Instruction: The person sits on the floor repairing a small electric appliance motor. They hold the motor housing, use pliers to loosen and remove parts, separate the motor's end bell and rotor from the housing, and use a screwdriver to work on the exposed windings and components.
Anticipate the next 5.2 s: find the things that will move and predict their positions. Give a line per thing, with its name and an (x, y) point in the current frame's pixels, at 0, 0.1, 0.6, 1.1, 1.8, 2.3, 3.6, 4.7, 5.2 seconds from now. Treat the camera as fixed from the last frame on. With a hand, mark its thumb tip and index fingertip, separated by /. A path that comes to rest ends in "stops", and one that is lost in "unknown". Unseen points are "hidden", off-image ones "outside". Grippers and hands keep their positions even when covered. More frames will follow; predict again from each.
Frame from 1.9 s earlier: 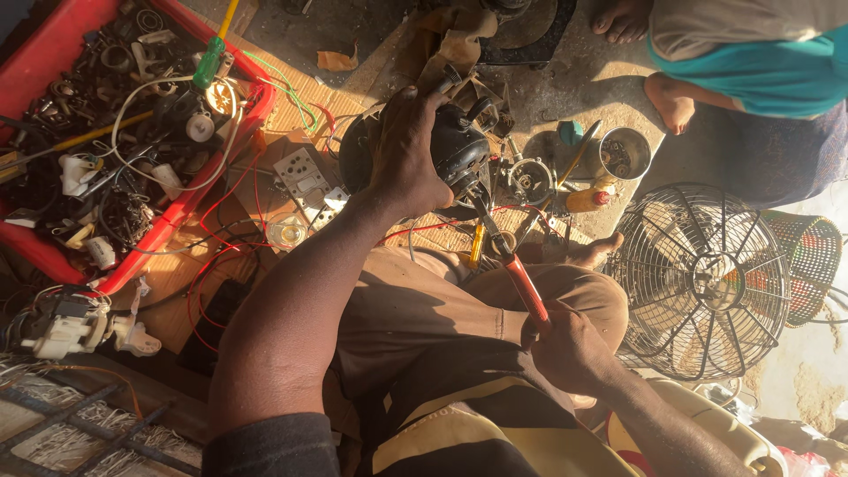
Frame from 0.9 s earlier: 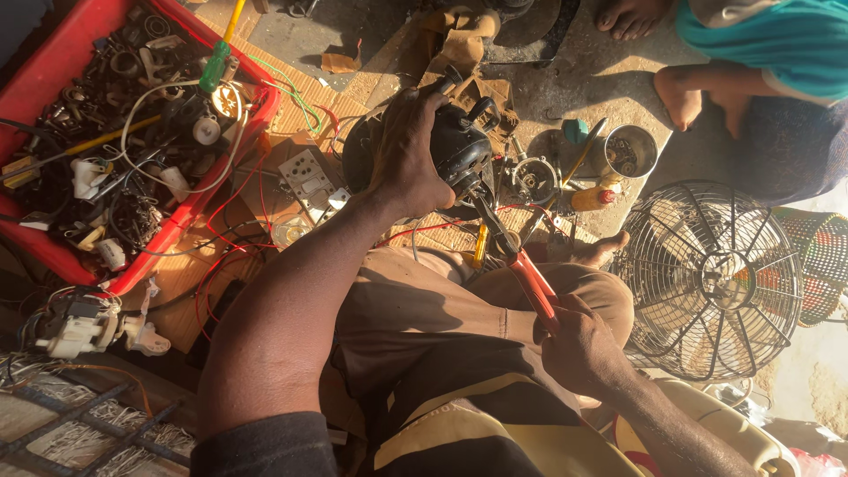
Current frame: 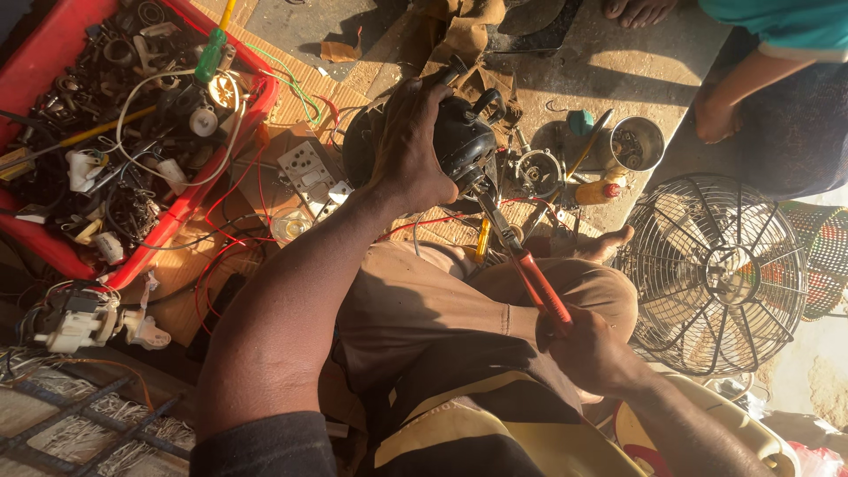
black motor housing: (437, 127) (436, 126) (437, 126) (440, 124) (443, 128) (447, 127) (432, 106) (432, 106) (451, 114)
red-handled pliers: (517, 252) (516, 253) (512, 249) (511, 243) (516, 252) (523, 254) (613, 210) (538, 200) (532, 245)
black motor end bell: (470, 148) (469, 147) (471, 147) (471, 145) (474, 149) (478, 150) (464, 129) (463, 119) (481, 135)
left hand: (444, 185)/(444, 85) (444, 185)/(445, 85) (445, 184)/(444, 86) (442, 178)/(454, 81) (443, 183)/(450, 88) (445, 181)/(454, 86) (465, 167)/(421, 73) (474, 125)/(423, 75) (483, 151)/(455, 83)
right hand: (551, 342)/(543, 341) (549, 348)/(542, 348) (556, 349)/(529, 319) (562, 345)/(518, 308) (548, 355)/(534, 339) (553, 365)/(556, 357) (587, 233)/(584, 219) (512, 193)/(535, 182) (545, 314)/(542, 290)

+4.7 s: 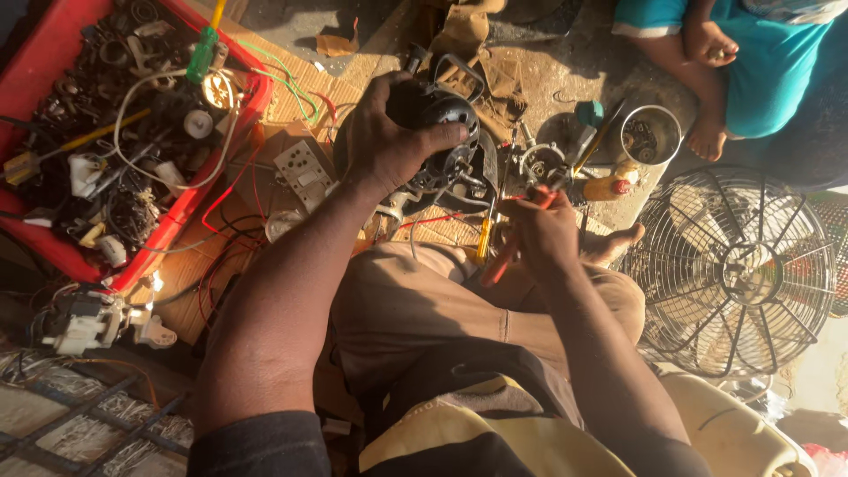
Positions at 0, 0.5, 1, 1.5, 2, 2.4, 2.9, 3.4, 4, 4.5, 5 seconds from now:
black motor housing: (417, 113) (437, 122) (435, 125) (437, 124) (436, 123) (433, 117) (438, 116) stops
red-handled pliers: (527, 212) (523, 256) (515, 265) (506, 266) (511, 264) (562, 341) stops
black motor end bell: (450, 126) (470, 143) (466, 146) (467, 145) (468, 144) (471, 133) (475, 131) stops
left hand: (460, 133)/(409, 79) (471, 160)/(441, 88) (469, 163)/(441, 96) (473, 163)/(440, 89) (474, 159)/(439, 85) (479, 139)/(425, 85) (485, 141)/(430, 84) (486, 140)/(431, 83) stops
right hand: (506, 200)/(530, 188) (538, 325)/(537, 299) (528, 328)/(528, 317) (543, 339)/(517, 316) (569, 340)/(530, 325) (608, 396)/(597, 371) (504, 161)/(489, 186) (491, 185)/(499, 170) (506, 164)/(491, 184) (496, 178)/(496, 192) (494, 174)/(498, 186)

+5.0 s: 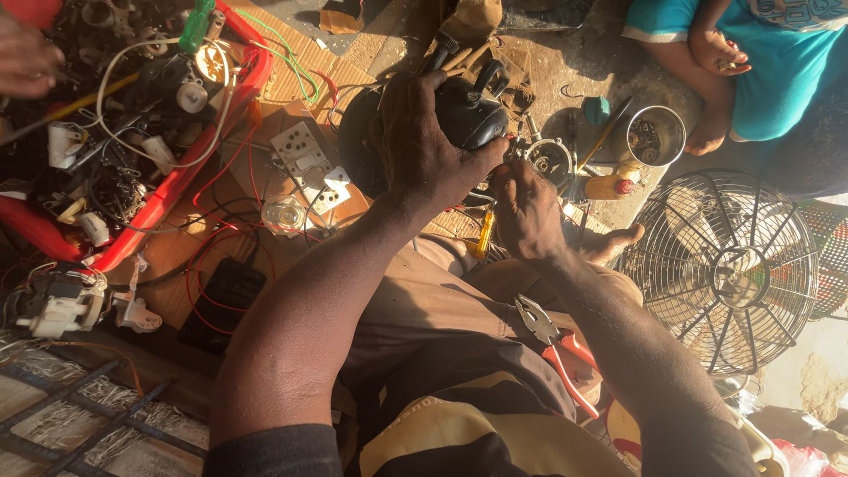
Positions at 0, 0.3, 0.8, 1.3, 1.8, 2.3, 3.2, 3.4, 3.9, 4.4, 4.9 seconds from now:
right hand: (500, 170)/(503, 182) (511, 162)/(492, 175) (500, 180)/(500, 183) (510, 176)/(504, 194) (506, 179)/(499, 182) (503, 180)/(495, 181) (495, 189)/(504, 184) (494, 191)/(507, 182) (508, 171)/(493, 185) (490, 196)/(507, 175) (498, 176)/(495, 194)

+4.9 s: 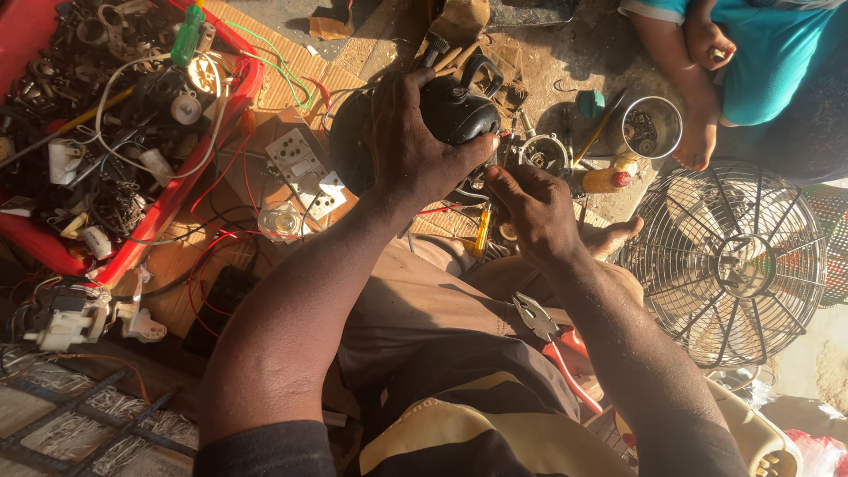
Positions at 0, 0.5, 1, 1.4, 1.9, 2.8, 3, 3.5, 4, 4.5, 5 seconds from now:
left hand: (487, 141)/(431, 70) (485, 142)/(431, 71) (487, 142)/(431, 71) (486, 143)/(430, 70) (484, 141)/(428, 71) (480, 135)/(418, 67) stops
right hand: (493, 171)/(492, 189) (504, 166)/(495, 179) (484, 188)/(500, 173) (504, 159)/(481, 186) (501, 158)/(484, 183) (483, 170)/(485, 167) (483, 172)/(488, 165) (490, 158)/(488, 181) (482, 163)/(485, 162) (489, 148)/(485, 170) (482, 165)/(487, 159)

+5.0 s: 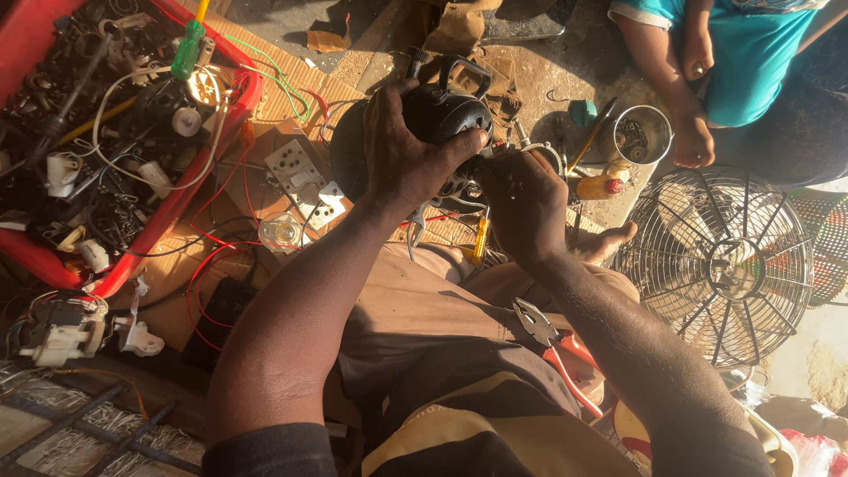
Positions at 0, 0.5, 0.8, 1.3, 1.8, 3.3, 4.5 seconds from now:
black motor housing: (427, 114) (425, 114) (425, 115) (424, 115) (427, 117) (415, 118) (396, 148)
yellow-handled screwdriver: (481, 237) (481, 237) (481, 237) (481, 237) (481, 241) (352, 80) (312, 84)
black motor end bell: (469, 125) (466, 124) (467, 123) (467, 124) (469, 123) (450, 141) hidden
left hand: (476, 139)/(411, 80) (473, 139)/(410, 79) (474, 140)/(410, 82) (473, 140)/(411, 80) (481, 139)/(414, 80) (476, 175)/(403, 62) (465, 199)/(429, 95)
right hand: (482, 174)/(487, 168) (479, 166)/(484, 180) (478, 181)/(492, 160) (479, 170)/(487, 184) (478, 222)/(470, 207) (401, 108)/(369, 53) (328, 97)/(294, 56)

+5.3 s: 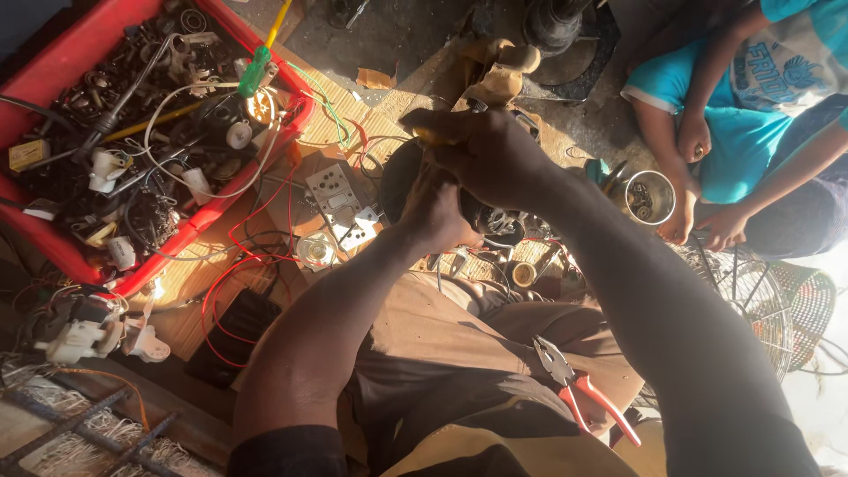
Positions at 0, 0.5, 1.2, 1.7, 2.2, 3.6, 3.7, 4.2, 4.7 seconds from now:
black motor housing: (450, 192) (473, 179) (478, 184) (483, 184) (502, 182) (502, 182) (502, 182) (508, 174) (507, 163)
yellow-handled screwdriver: (429, 135) (550, 199) (590, 226) (586, 236) (599, 217) (676, 292) (673, 282) (629, 217) (605, 194)
black motor end bell: hidden (504, 193) (527, 210) (546, 241) (529, 243) stops
metal rotor with shaft: hidden hidden (499, 196) (506, 197) (518, 198) (598, 253) (603, 242) (595, 186) (579, 168)
left hand: (483, 243)/(475, 147) (481, 228)/(467, 126) (484, 230)/(466, 128) (484, 243)/(474, 129) (522, 189)/(481, 143) (517, 186)/(483, 142) (516, 187)/(478, 141) (518, 184)/(476, 133) (515, 174)/(475, 122)
right hand: (431, 142)/(411, 101) (522, 207)/(540, 200) (557, 235)/(568, 210) (554, 222)/(562, 227) (574, 208)/(564, 223) (645, 284)/(631, 288) (644, 273)/(631, 276) (611, 196)/(598, 199) (584, 165)/(569, 182)

